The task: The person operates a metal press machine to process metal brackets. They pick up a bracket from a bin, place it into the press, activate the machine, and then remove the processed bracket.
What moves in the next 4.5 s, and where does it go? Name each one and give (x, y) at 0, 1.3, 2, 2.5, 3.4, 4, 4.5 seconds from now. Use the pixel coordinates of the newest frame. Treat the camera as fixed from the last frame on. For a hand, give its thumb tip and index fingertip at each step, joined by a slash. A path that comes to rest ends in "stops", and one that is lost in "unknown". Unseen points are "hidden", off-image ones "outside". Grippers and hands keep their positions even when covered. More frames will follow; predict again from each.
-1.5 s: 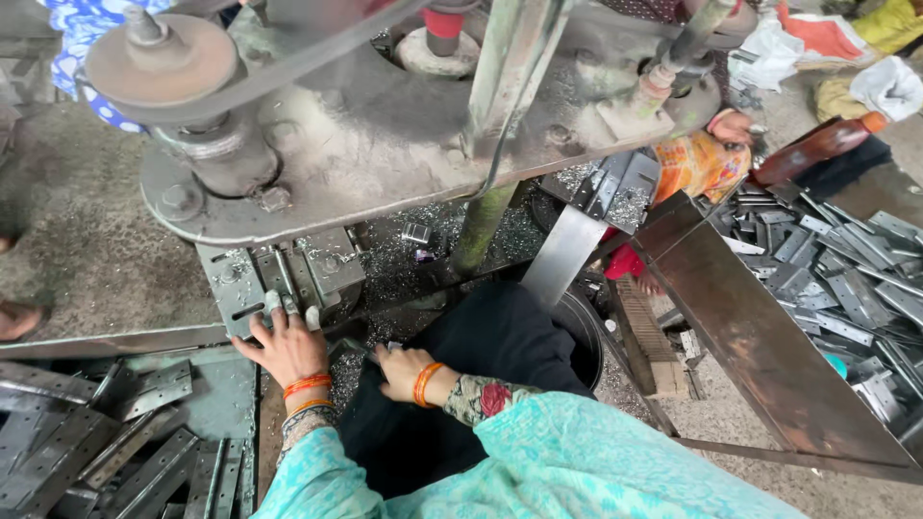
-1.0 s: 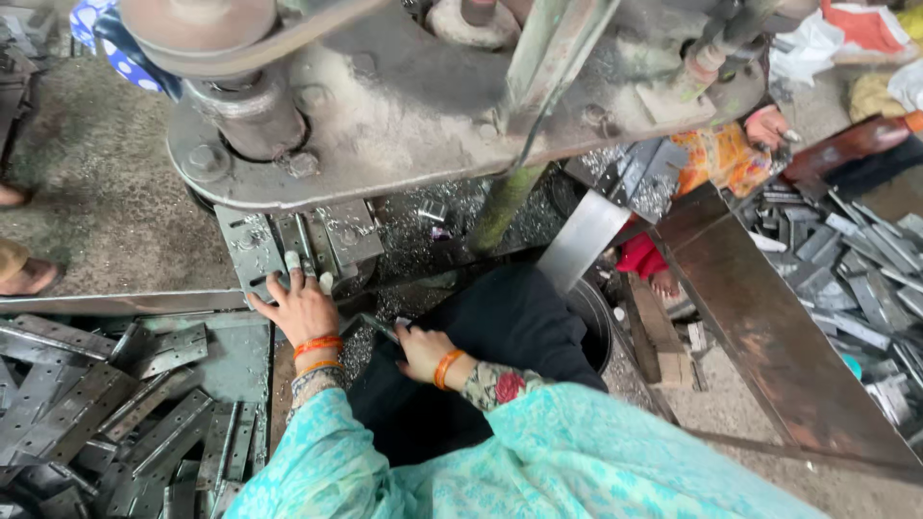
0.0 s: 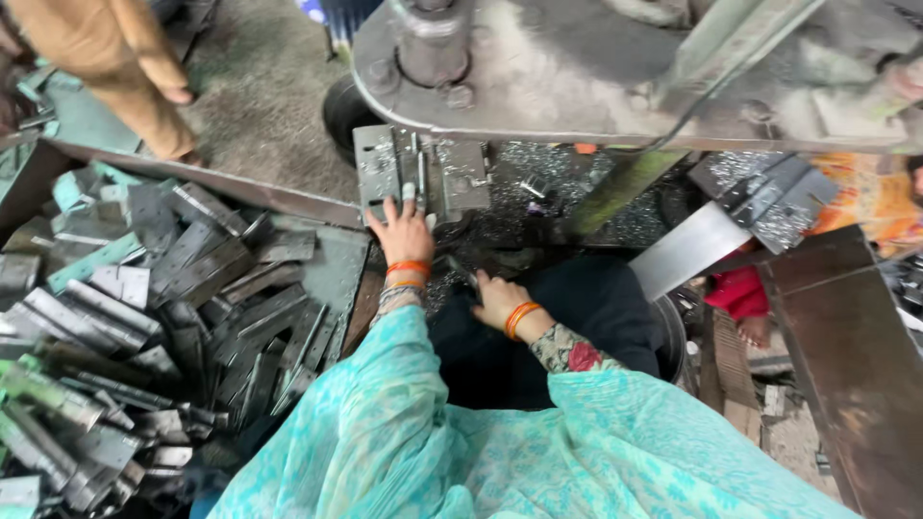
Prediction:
bent metal lever handle: (461, 271) (469, 253) (465, 259) (475, 253) (471, 253) (465, 257) (467, 262)
left hand: (421, 219)/(417, 209) (428, 217)/(424, 212) (423, 221)/(420, 214) (436, 218)/(427, 214) (440, 218)/(435, 199) (436, 216)/(425, 208) (422, 212)/(420, 199)
right hand: (473, 310)/(480, 271) (480, 291)/(490, 265) (478, 294)/(486, 275) (490, 287)/(496, 273) (484, 291)/(495, 262) stops

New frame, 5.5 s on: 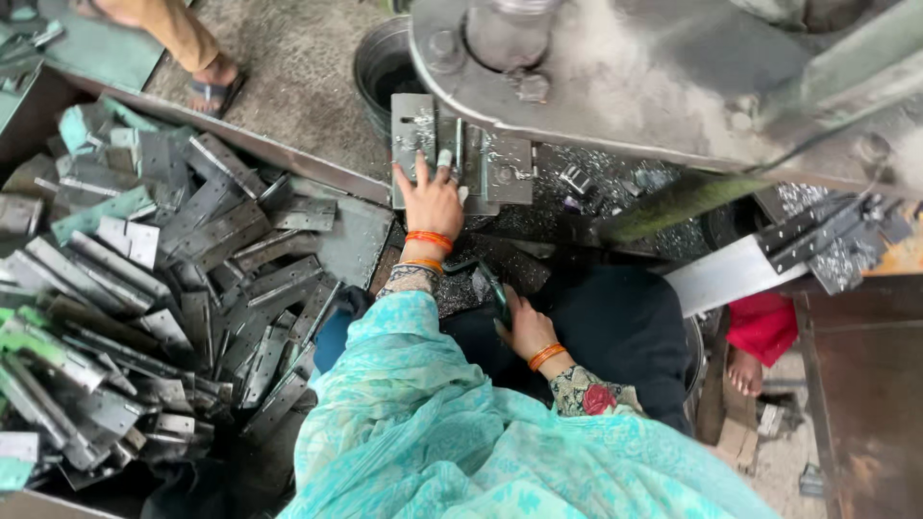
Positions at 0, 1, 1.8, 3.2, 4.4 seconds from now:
steel hinge with holes: (457, 153) (460, 149) (453, 171) (478, 211) (462, 166)
left hand: (454, 198)/(452, 185) (458, 196)/(455, 186) (457, 219)/(447, 198) (430, 196)/(414, 182) (458, 208)/(455, 197)
right hand: (497, 328)/(509, 287) (500, 316)/(509, 278) (492, 312)/(503, 277) (510, 226)/(511, 209) (503, 325)/(514, 281)

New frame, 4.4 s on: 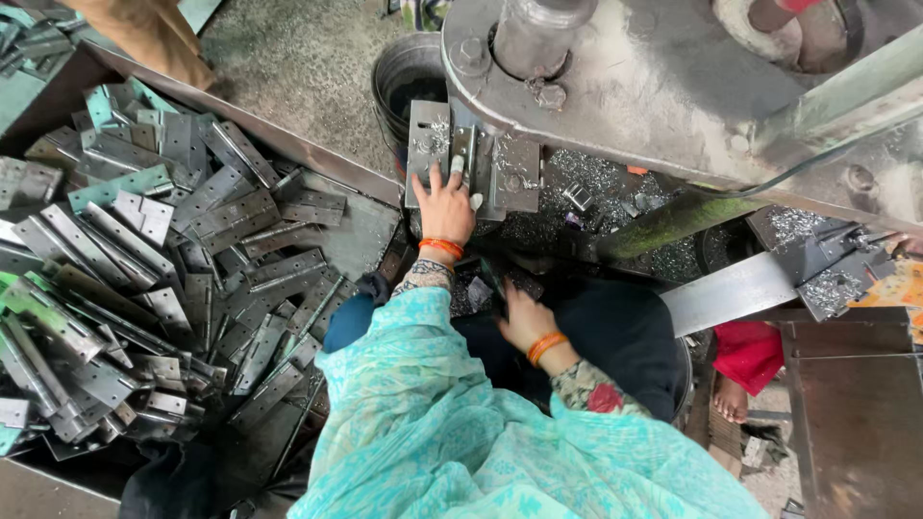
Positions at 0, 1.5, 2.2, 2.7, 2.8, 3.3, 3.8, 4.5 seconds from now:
steel hinge with holes: (470, 157) (469, 126) (432, 139) stops
bent metal lever handle: (493, 280) (501, 275) (481, 260) (466, 258) (467, 258) (435, 276) (457, 280) (489, 285)
black lap cloth: (598, 329) (598, 329) (598, 329) (598, 329) (598, 329) (598, 329) (452, 277) (418, 308)
left hand: (462, 198)/(460, 188) (476, 171)/(463, 162) (410, 199)/(391, 183) (288, 376)/(284, 358) (289, 385)/(285, 367) (292, 387)/(283, 367) (292, 385)/(282, 364) (289, 369)/(267, 359)
right hand: (496, 317)/(510, 274) (503, 313)/(512, 271) (494, 292)/(505, 268) (488, 290)/(498, 253) (488, 292)/(499, 254) (446, 289)/(446, 260) (363, 249)/(373, 253) (379, 270)/(358, 256)

